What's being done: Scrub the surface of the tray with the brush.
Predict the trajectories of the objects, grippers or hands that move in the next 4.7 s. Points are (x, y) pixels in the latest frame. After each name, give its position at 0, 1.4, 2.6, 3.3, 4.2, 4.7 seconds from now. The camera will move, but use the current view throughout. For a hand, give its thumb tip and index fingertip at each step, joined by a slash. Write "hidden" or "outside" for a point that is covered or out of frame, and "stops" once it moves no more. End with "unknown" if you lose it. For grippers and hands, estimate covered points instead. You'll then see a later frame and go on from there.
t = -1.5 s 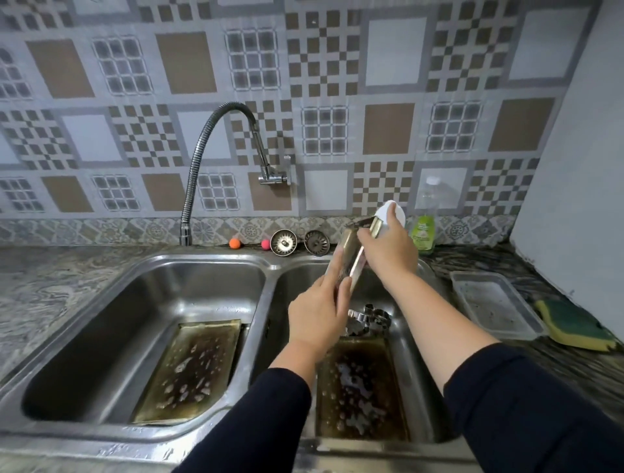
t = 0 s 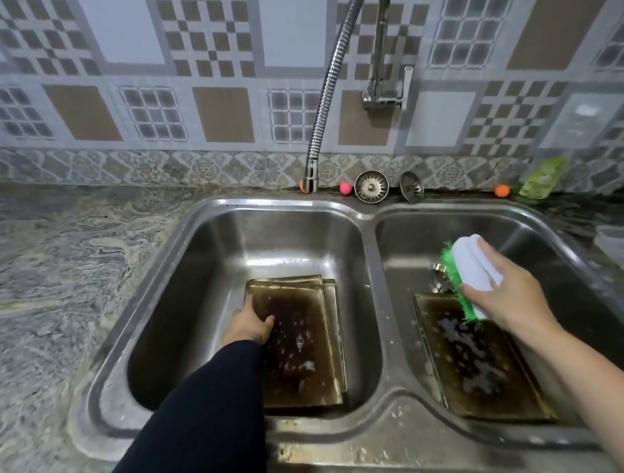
white scrub brush with green bristles: (468, 275) outside (528, 280) (530, 221) (493, 170) (526, 166)
stained metal baking tray: (478, 359) (457, 357) (464, 309) (484, 225) (513, 231) (508, 220)
left hand: (273, 315)/(252, 292) (442, 337)/(430, 340) (438, 294)/(436, 264) (448, 225)/(436, 181) (463, 240)/(463, 179) (470, 239)/(496, 166)
right hand: (460, 286)/(476, 236) outside (526, 286)/(526, 240) (523, 228)/(544, 179) (489, 170)/(510, 118) (518, 163)/(552, 123)

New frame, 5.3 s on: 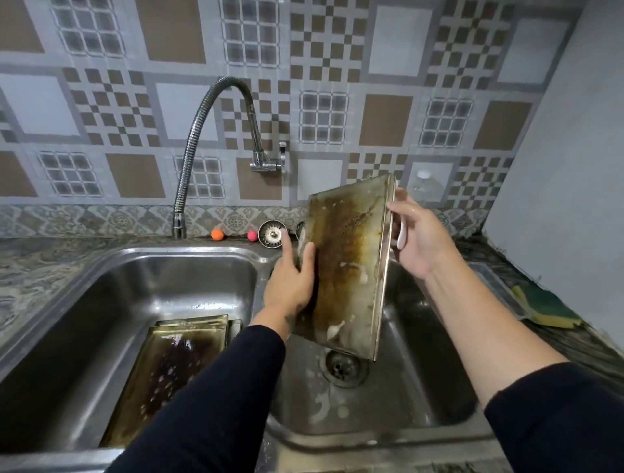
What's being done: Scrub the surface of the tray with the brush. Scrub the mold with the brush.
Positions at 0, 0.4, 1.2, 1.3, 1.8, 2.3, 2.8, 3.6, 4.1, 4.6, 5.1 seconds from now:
white scrub brush with green bristles: (401, 229) (416, 232) (359, 171) (340, 201) (368, 185) (386, 204) (336, 190) (304, 281) (310, 298) (429, 279) (471, 285)
stained metal baking tray: (346, 265) (344, 266) (367, 236) (348, 230) (355, 254) (344, 248) (270, 280) (181, 380) (192, 372) stops
left hand: (311, 243)/(285, 224) (307, 230)/(284, 209) (319, 202)/(306, 177) (302, 197)/(289, 173) (327, 226)/(314, 191) (346, 274)/(352, 235) (257, 252)/(234, 223) (170, 367)/(146, 339) (174, 346)/(171, 336) (313, 300)/(305, 295) (374, 334)/(364, 315)
right hand: (380, 209)/(380, 194) (407, 216)/(428, 195) (352, 178)/(370, 125) (338, 214)/(352, 160) (352, 178)/(389, 146) (363, 208)/(401, 185) (331, 194)/(355, 167) (297, 295)/(311, 252) (302, 307)/(310, 269) (419, 285)/(420, 253) (462, 288)/(463, 258)

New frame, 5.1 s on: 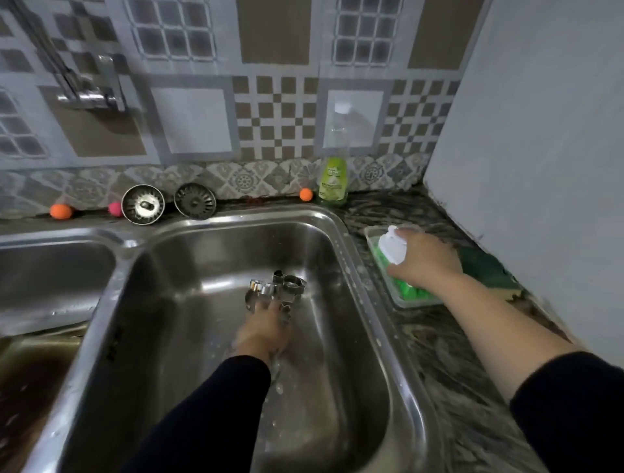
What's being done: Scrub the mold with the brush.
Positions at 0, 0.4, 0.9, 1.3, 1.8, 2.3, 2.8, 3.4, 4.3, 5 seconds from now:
white scrub brush with green bristles: (398, 258) (394, 260) (379, 235) (245, 289) (197, 297) (164, 307) (200, 297) (229, 304) (395, 251) (397, 254)
flower-shaped metal mold: (261, 300) (272, 304) (286, 294) (231, 295) (178, 285) (140, 292) hidden hidden hidden hidden
small metal cookie mold: hidden (259, 295) hidden hidden hidden hidden hidden hidden (248, 283) (263, 302)
left hand: (288, 323)/(279, 299) (288, 322)/(291, 309) (294, 298)/(290, 282) (230, 298)/(240, 277) (176, 287)/(190, 268) (143, 292)/(150, 277) (13, 403)/(40, 393) (63, 327)/(77, 311) (277, 290)/(263, 277) (276, 306)/(267, 292)
right hand: (387, 264)/(391, 223) (388, 265)/(396, 224) (373, 250)/(388, 199) (233, 308)/(247, 243) (182, 310)/(206, 247) (157, 331)/(164, 261) (191, 318)/(200, 257) (213, 324)/(230, 266) (385, 259)/(396, 224) (387, 266)/(398, 227)

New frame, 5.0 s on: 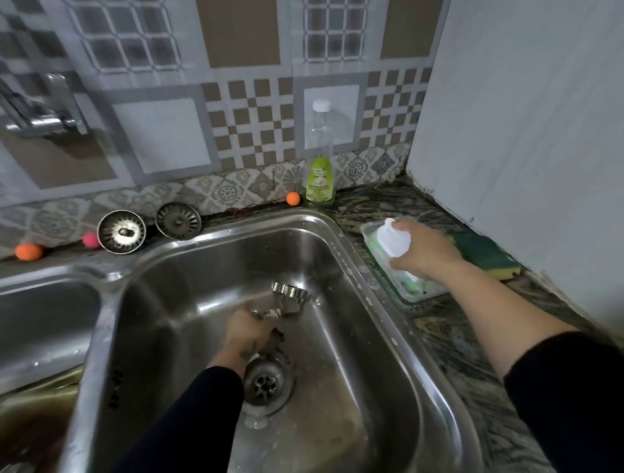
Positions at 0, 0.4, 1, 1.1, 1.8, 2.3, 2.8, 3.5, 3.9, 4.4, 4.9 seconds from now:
white scrub brush with green bristles: (395, 248) (287, 300) (244, 320) (251, 305) (238, 328) (225, 328) (189, 314) (205, 336) (243, 339) (405, 241) (394, 247)
small metal cookie mold: (263, 316) (261, 307) (209, 311) (217, 308) (196, 301) (185, 299) (124, 318) (30, 467) (26, 469) (20, 471) (20, 471)
left hand: (277, 317)/(265, 304) (279, 308)/(269, 291) (221, 316)/(228, 311) (222, 312)/(238, 304) (209, 306)/(209, 288) (199, 308)/(209, 288) (132, 323)/(130, 300) outside/(25, 438) (42, 386)/(61, 364) (233, 354)/(230, 331) (278, 342)/(270, 312)
right hand: (387, 261)/(391, 220) (280, 321)/(286, 260) (231, 342)/(243, 277) (234, 322)/(253, 262) (219, 353)/(230, 280) (204, 326)/(228, 268) (171, 347)/(189, 269) (194, 365)/(204, 295) (228, 371)/(231, 293) (391, 257)/(400, 203) (388, 262)/(393, 216)

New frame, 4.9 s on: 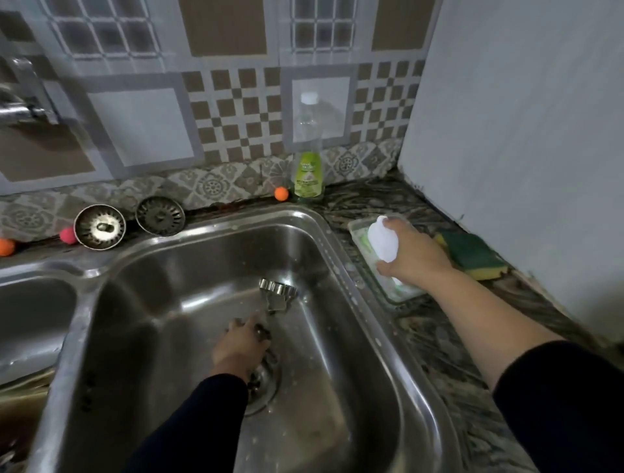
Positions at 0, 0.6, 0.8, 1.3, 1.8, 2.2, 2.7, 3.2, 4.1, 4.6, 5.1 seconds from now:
white scrub brush with green bristles: (383, 246) (343, 231) (251, 296) (169, 330) (138, 353) (126, 349) (128, 343) (162, 332) (273, 297) (390, 240) (378, 242)
small rounded metal cookie mold: (257, 332) (250, 301) (242, 315) (205, 324) (161, 336) (119, 346) (83, 344) outside (5, 428) (13, 435) (13, 435)
left hand: (266, 340)/(259, 309) (264, 298)/(250, 282) (260, 315)/(252, 287) (184, 332)/(193, 298) (99, 305)/(146, 297) (96, 319)/(127, 299) (79, 338)/(94, 318) outside (78, 339)/(99, 322) (245, 327)/(243, 316) (293, 302)/(264, 287)
right hand: (377, 261)/(383, 214) (335, 251)/(346, 189) (245, 321)/(246, 248) (152, 350)/(171, 270) (124, 365)/(141, 280) (118, 380)/(102, 297) (88, 345)/(135, 288) (131, 348)/(166, 290) (254, 319)/(268, 262) (376, 248)/(388, 205) (372, 253)/(381, 213)

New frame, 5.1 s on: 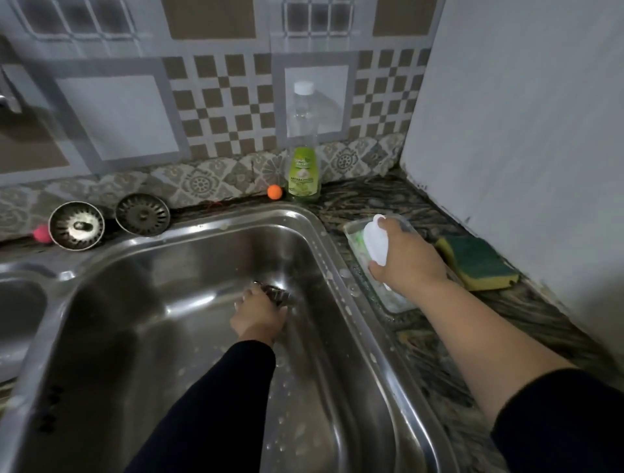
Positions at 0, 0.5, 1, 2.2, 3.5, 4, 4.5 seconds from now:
white scrub brush with green bristles: (376, 246) (380, 245) (231, 319) (124, 333) (76, 384) (184, 349) (386, 243)
small metal cookie mold: (265, 300) (267, 343) (223, 341) (82, 346) outside outside outside
left hand: (285, 307)/(256, 291) (277, 345)/(256, 328) (237, 345)/(243, 319) (96, 337)/(122, 305) outside outside (229, 337)/(223, 318)
right hand: (369, 257)/(380, 214) (374, 264)/(383, 217) (217, 346)/(226, 272) (102, 373)/(117, 281) (48, 420)/(82, 331) (154, 382)/(179, 302) (367, 255)/(387, 209)

